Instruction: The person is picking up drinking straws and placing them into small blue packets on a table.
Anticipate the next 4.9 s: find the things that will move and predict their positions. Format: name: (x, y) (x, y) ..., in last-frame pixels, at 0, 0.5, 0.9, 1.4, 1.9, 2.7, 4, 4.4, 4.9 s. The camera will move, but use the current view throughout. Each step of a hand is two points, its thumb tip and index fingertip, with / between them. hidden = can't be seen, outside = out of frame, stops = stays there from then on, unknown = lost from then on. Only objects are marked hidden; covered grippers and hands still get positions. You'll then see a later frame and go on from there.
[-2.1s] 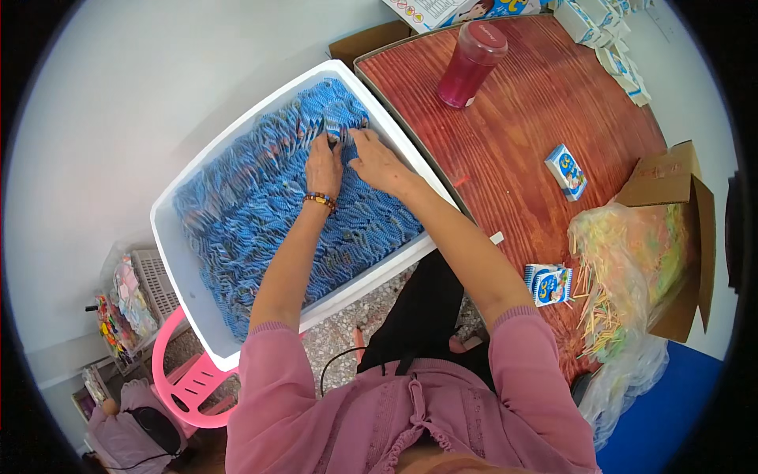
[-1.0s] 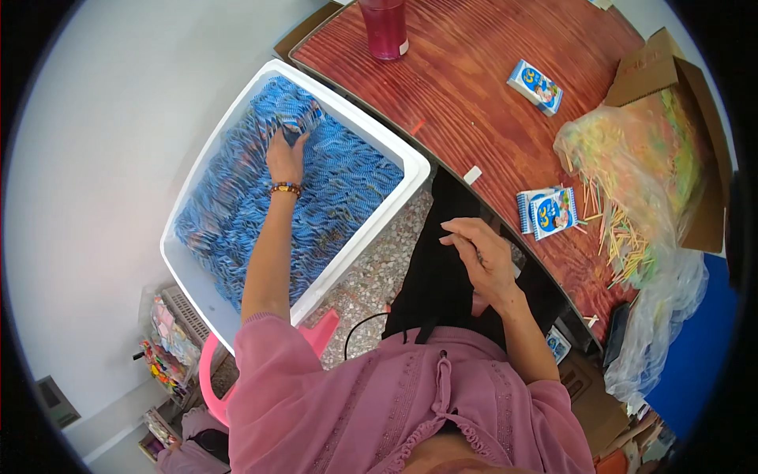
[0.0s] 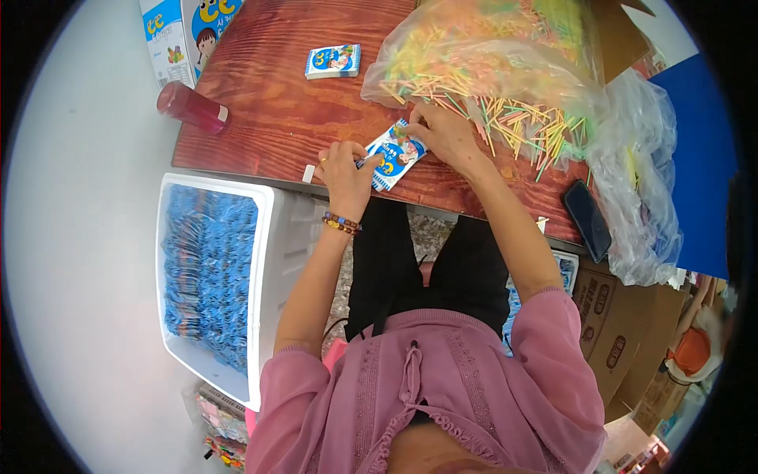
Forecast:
blue and white packet: (394, 152) (391, 149) (382, 138) (418, 169) (419, 177) (443, 189) stops
clear plastic bag of straws: (486, 57) (486, 57) (486, 57) (486, 57) (486, 57) (498, 68) (508, 74) stops
left hand: (379, 160)/(360, 154) (368, 145)/(356, 147) (376, 137)/(376, 130) (401, 161)/(404, 157) (388, 165)/(399, 160) (413, 176)/(423, 177) (405, 176)/(415, 172) (411, 177)/(416, 170) (412, 178)/(416, 173)
right hand: (409, 133)/(419, 127) (398, 119)/(404, 116) (410, 115)/(414, 117) (439, 162)/(432, 161) (451, 191)/(443, 168) (561, 116)/(551, 102) (553, 152)/(548, 131) (556, 140)/(551, 124) (518, 118)/(513, 110)

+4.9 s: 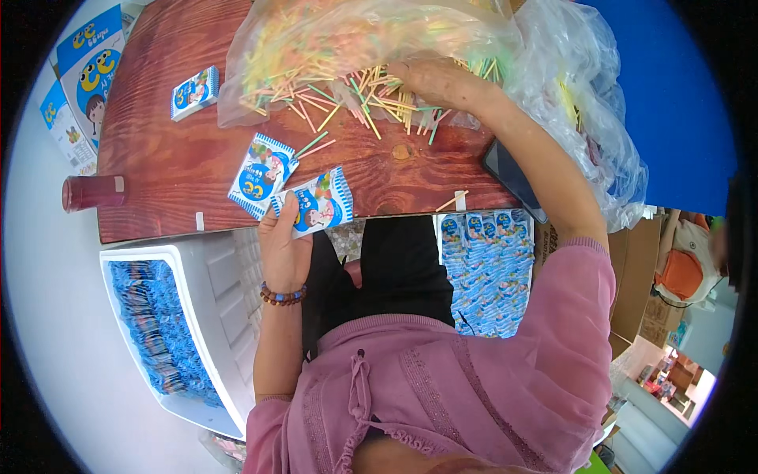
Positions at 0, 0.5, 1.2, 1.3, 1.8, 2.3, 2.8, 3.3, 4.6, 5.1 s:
blue and white packet: (317, 203) (317, 202) (319, 201) (320, 201) (322, 200) (335, 157) (332, 158) (337, 142) (317, 130) (295, 127)
bunch of colorful straws: hidden hidden hidden hidden (421, 77) (417, 100) (390, 121) (356, 113) hidden hidden
left hand: (288, 197)/(291, 190) (287, 198)/(293, 188) (289, 199)/(295, 190) (289, 197)/(295, 188) (293, 198)/(294, 188) (305, 160)/(315, 156) (302, 161)/(317, 153) (308, 148)/(320, 137) (287, 149)/(310, 122) (267, 148)/(273, 121)
right hand: (408, 81)/(401, 74) (410, 85)/(403, 75) (414, 60)/(403, 56) (410, 66)/(402, 58) (409, 82)/(409, 69) (418, 81)/(395, 72) (397, 100)/(370, 83) (370, 105)/(346, 83) (416, 49)/(370, 43) (292, 121)/(287, 119)

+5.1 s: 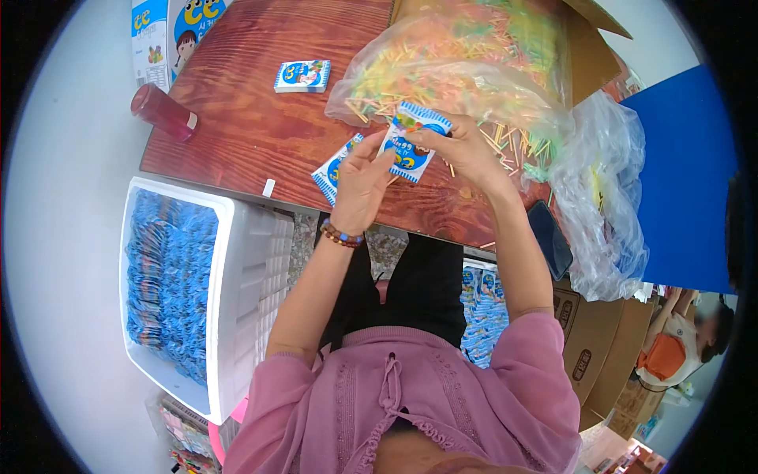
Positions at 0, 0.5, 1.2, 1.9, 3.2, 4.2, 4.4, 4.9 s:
blue and white packet: (411, 141) (330, 115) (308, 99) stops
blue and white packet: (335, 169) (335, 169) (351, 170) (340, 148) (415, 178) (418, 183) stops
clear plastic bag of straws: (459, 69) (459, 69) (459, 69) (459, 69) (459, 69) (476, 85) (471, 77) (465, 82)
left hand: (381, 147)/(389, 129) (324, 120)/(323, 112) (338, 171)/(322, 166) (324, 143)/(315, 144) (390, 169)/(399, 172) (392, 173)/(401, 183) stops
right hand: (413, 135)/(404, 132) (338, 101)/(345, 110) (363, 137)/(374, 133) (364, 122)/(365, 118) (450, 190)/(450, 175) (498, 123)/(497, 124) (539, 98)/(540, 104) (543, 128)/(547, 129)

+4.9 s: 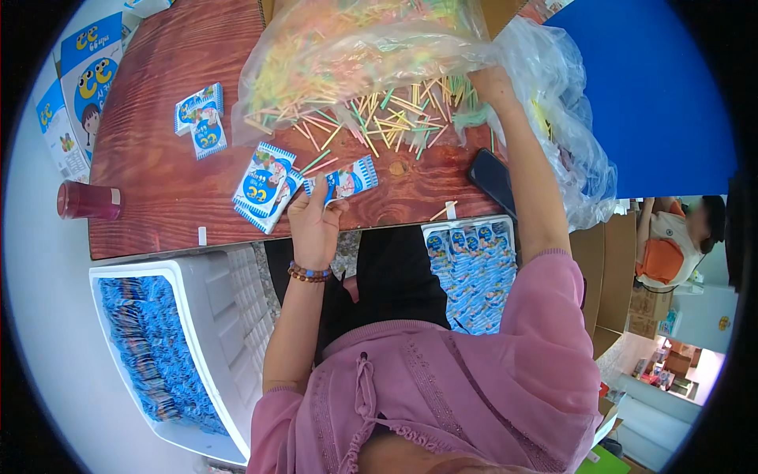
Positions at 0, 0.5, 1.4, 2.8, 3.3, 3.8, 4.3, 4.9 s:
right hand: (468, 71)/(472, 71) (443, 76)/(452, 70) (443, 80)/(453, 82) (449, 67)/(444, 61) (419, 83)/(413, 81) (421, 80)/(413, 84) (395, 97)/(397, 93) (410, 107)/(415, 93)

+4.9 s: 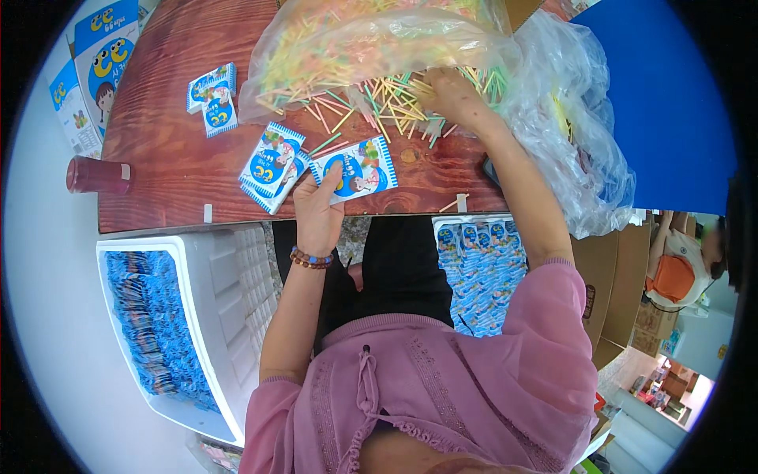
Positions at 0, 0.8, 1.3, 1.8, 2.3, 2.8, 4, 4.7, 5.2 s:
blue and white packet: (358, 169) (353, 168) (338, 161) (353, 167) (357, 173) (344, 164) (333, 163) stops
bunch of colorful straws: hidden (448, 82) (438, 110) (397, 133) (398, 136) (409, 129) hidden hidden hidden
left hand: (334, 168)/(337, 160) (329, 168)/(336, 159) (321, 167)/(329, 161) (329, 167)/(333, 163) (334, 166)/(341, 164) (310, 166)/(329, 159) (303, 168)/(318, 156) stops
right hand: (423, 95)/(430, 82) (439, 81)/(435, 78) (448, 98)/(430, 81) (391, 133)/(392, 133) (383, 143)/(388, 142) (407, 120)/(395, 116) (403, 142)/(402, 128) (371, 138)/(361, 126) (367, 152)/(357, 128)

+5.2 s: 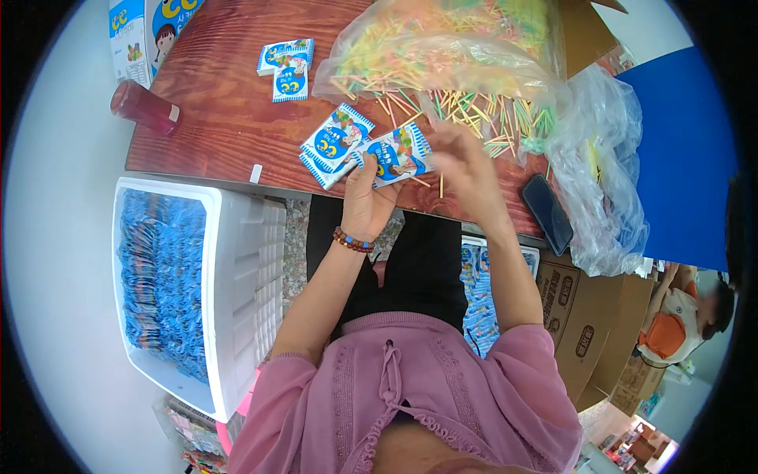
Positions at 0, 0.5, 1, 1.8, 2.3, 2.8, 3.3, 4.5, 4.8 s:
blue and white packet: (396, 155) (378, 152) (288, 90) (283, 82) (283, 82) (283, 82) (283, 82) (283, 82) hidden
blue and white packet: (338, 137) (338, 137) (338, 137) (330, 125) (303, 115) (306, 115) (309, 117) (328, 116) (334, 116)
clear plastic bag of straws: (450, 53) (450, 53) (450, 53) (450, 53) (450, 53) (450, 53) (450, 53) (471, 29) (471, 25)
left hand: (367, 153)/(386, 145) (376, 164)/(374, 141) (280, 103)/(274, 95) (306, 139)/(295, 143) (281, 135)/(281, 143) (283, 129)/(283, 137) (282, 129)/(271, 126) outside outside
right hand: (438, 150)/(432, 128) (400, 130)/(394, 129) (300, 71)/(308, 76) (431, 157)/(441, 147) (399, 139)/(409, 124) (420, 147)/(422, 133) (471, 120)/(470, 116) (506, 35)/(519, 16) (527, 34)/(539, 16)

